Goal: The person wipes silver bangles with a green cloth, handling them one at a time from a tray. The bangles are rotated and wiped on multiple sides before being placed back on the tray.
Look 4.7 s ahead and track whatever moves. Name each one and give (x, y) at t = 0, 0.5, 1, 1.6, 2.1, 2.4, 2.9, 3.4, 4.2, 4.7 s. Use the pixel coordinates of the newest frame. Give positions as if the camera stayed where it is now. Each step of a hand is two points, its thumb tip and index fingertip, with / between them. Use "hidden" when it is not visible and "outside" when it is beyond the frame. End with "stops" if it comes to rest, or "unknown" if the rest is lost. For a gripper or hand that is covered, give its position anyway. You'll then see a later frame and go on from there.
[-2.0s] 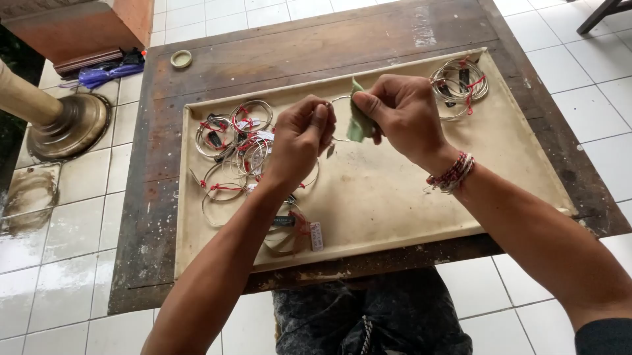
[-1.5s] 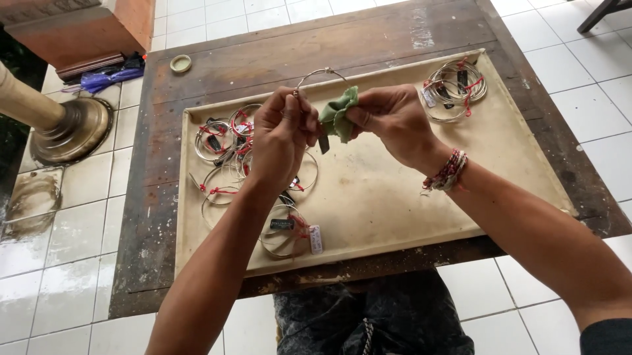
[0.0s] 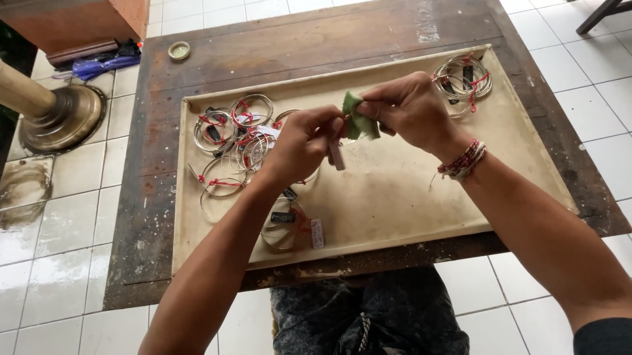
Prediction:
green polishing cloth: (359, 116) (366, 140) (366, 139) (357, 138) (366, 123) (372, 96) (364, 102) (379, 72) (364, 110) (358, 109)
left hand: (340, 122)/(347, 135) (342, 122)/(350, 133) (339, 121)/(344, 137) (334, 117)/(340, 130) (337, 112)/(354, 123) (335, 113)/(334, 138) (332, 110)/(331, 134) (332, 112)/(331, 135) (342, 113)/(354, 135) (348, 120)/(357, 141)
right hand: (357, 105)/(353, 103) (356, 134)/(363, 138) (358, 129)/(360, 133) (359, 133)/(355, 135) (368, 111)/(367, 118) (381, 91)/(372, 98) (372, 97)/(365, 98) (399, 57)/(392, 86) (362, 96)/(362, 95) (364, 90)/(360, 91)

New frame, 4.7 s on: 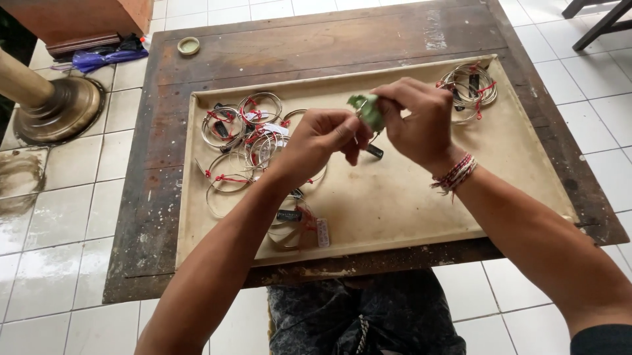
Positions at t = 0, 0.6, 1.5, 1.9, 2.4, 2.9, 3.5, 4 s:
silver bangle with black tag: (365, 122) (369, 124) (362, 125) (368, 121) (360, 126) (365, 113) (364, 120) (366, 109)
left hand: (359, 119)/(367, 141) (366, 130)/(373, 144) (351, 120)/(360, 135) (365, 129)/(374, 134) stops
right hand: (375, 92)/(372, 92) (373, 98)/(368, 98) (366, 102)/(362, 108) (380, 96)/(370, 85) (363, 103)/(355, 104) (370, 93)/(367, 87) (371, 99)/(364, 91) (369, 96)/(368, 78)

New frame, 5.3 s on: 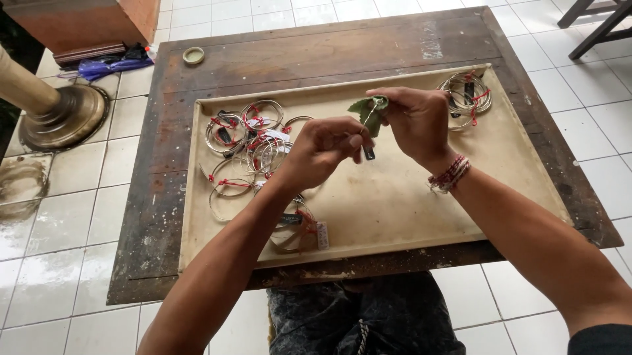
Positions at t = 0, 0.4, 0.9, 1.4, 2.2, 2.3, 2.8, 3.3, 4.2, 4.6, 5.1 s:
green polishing cloth: (369, 111) (366, 121) (361, 116) (358, 117) (358, 117) (360, 122) (361, 110) (362, 116) (356, 112) (367, 132) (370, 118)
silver bangle with black tag: (370, 118) (365, 129) (361, 128) (360, 131) (361, 127) (362, 129) (362, 131) (361, 117) (357, 125) (361, 130) (365, 121)
left hand: (365, 139)/(374, 142) (366, 129)/(370, 148) (361, 132)/(362, 152) (360, 129)/(359, 155) (363, 130)/(361, 155) (363, 132)/(360, 157) (363, 132)/(360, 160) (357, 124)/(360, 149) (353, 130)/(356, 149) (355, 139)/(358, 154) (351, 129)/(356, 146)
right hand: (379, 98)/(370, 95) (364, 109)/(362, 109) (366, 106)/(358, 99) (360, 115)/(352, 117) (365, 106)/(359, 101) (361, 109)/(353, 107) (352, 117)/(345, 112) (370, 110)/(358, 109) (360, 114)/(356, 117) (364, 130)/(359, 124) (380, 120)/(378, 114)

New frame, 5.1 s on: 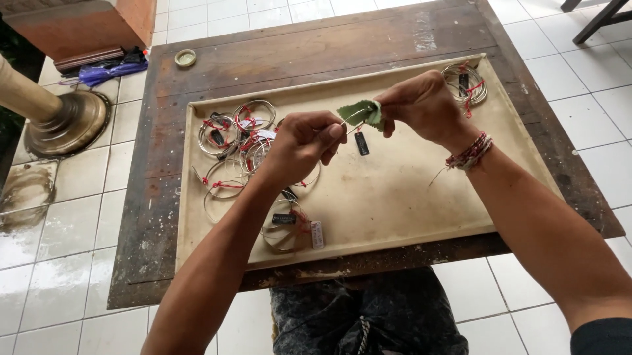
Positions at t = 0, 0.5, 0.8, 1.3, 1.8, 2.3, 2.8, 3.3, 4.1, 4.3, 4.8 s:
green polishing cloth: (362, 113) (350, 134) (357, 118) (373, 92) (355, 110) (342, 106) (343, 104) (351, 102) (362, 122) (365, 122) (358, 111)
silver bangle with black tag: (357, 117) (351, 132) (357, 126) (357, 115) (356, 117) (353, 120) (351, 119) (353, 117) (359, 125) (357, 129) (349, 116)
left hand: (342, 126)/(348, 142) (349, 136)/(353, 149) (350, 132)/(352, 148) (345, 126)/(348, 142) (348, 127)/(354, 143) (352, 126)/(351, 145) (354, 125)/(352, 147) (349, 127)/(354, 144) (343, 121)/(347, 141) (342, 119)/(349, 138) (334, 111)/(346, 130)
right hand: (373, 115)/(370, 109) (352, 132)/(352, 133) (363, 125)/(364, 124) (380, 97)/(377, 91) (358, 105)/(354, 99) (349, 103)/(347, 105) (347, 103)/(342, 102) (353, 94)/(347, 91) (359, 107)/(356, 116) (359, 102)/(360, 121) (360, 101)/(360, 111)

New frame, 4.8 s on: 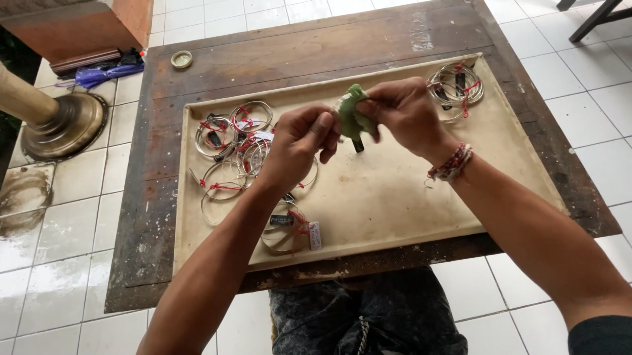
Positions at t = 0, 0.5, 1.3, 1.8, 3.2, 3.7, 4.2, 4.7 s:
green polishing cloth: (354, 112) (348, 107) (354, 98) (350, 103) (466, 72) (503, 22) (434, 37) (346, 103)
silver bangle with black tag: (346, 117) (353, 119) (351, 100) (348, 118) (434, 100) stops
silver bangle with white tag: hidden hidden hidden hidden (274, 164) (274, 164) (274, 161) (323, 136)
left hand: (330, 113)/(342, 131) (347, 127)/(357, 147) (345, 123)/(358, 112) (344, 124)/(355, 138) (258, 74)/(268, 73) (305, 154)/(298, 139) (300, 125)/(297, 128) (322, 126)/(324, 122)
right hand: (355, 102)/(356, 113) (358, 99)/(348, 93) (354, 93)/(353, 101) (356, 94)/(347, 85) (467, 64)/(471, 63) outside/(527, 15) (445, 29)/(447, 57) (362, 98)/(351, 108)

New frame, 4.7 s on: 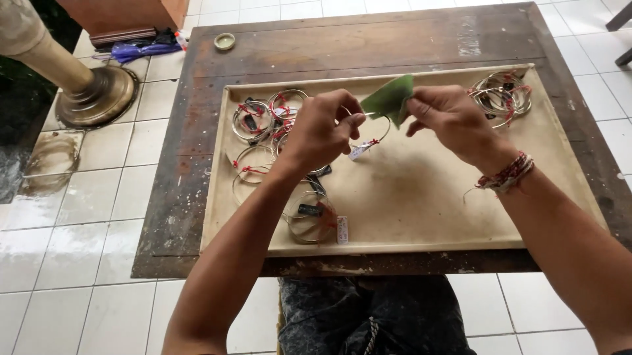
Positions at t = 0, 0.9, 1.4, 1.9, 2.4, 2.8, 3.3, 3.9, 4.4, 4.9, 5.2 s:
green polishing cloth: (389, 100) (388, 137) (408, 142) (411, 140) (407, 136) (400, 144) (393, 146) (400, 148) (399, 138) (397, 143) (395, 143)
silver bangle with white tag: (364, 130) (376, 136) (386, 130) (398, 130) (395, 128) (394, 132) (382, 139) (389, 131) (391, 131) (383, 134) (386, 129)
left hand: (362, 121)/(364, 117) (372, 123)/(378, 120) (376, 118)/(379, 140) (381, 126)/(386, 141) (381, 124)/(384, 140) (387, 139)/(391, 143) (383, 145)/(385, 150) (388, 141)/(391, 146) (385, 137)/(388, 143) stops
right hand: (406, 97)/(393, 106) (389, 134)/(384, 141) (414, 131)/(409, 136) (415, 137)/(413, 139) (413, 132)/(409, 136) (403, 142)/(401, 144) (392, 144)/(392, 148) (401, 144)/(401, 152) (404, 137)/(403, 141) (390, 138)/(390, 139) (396, 141)/(392, 141)

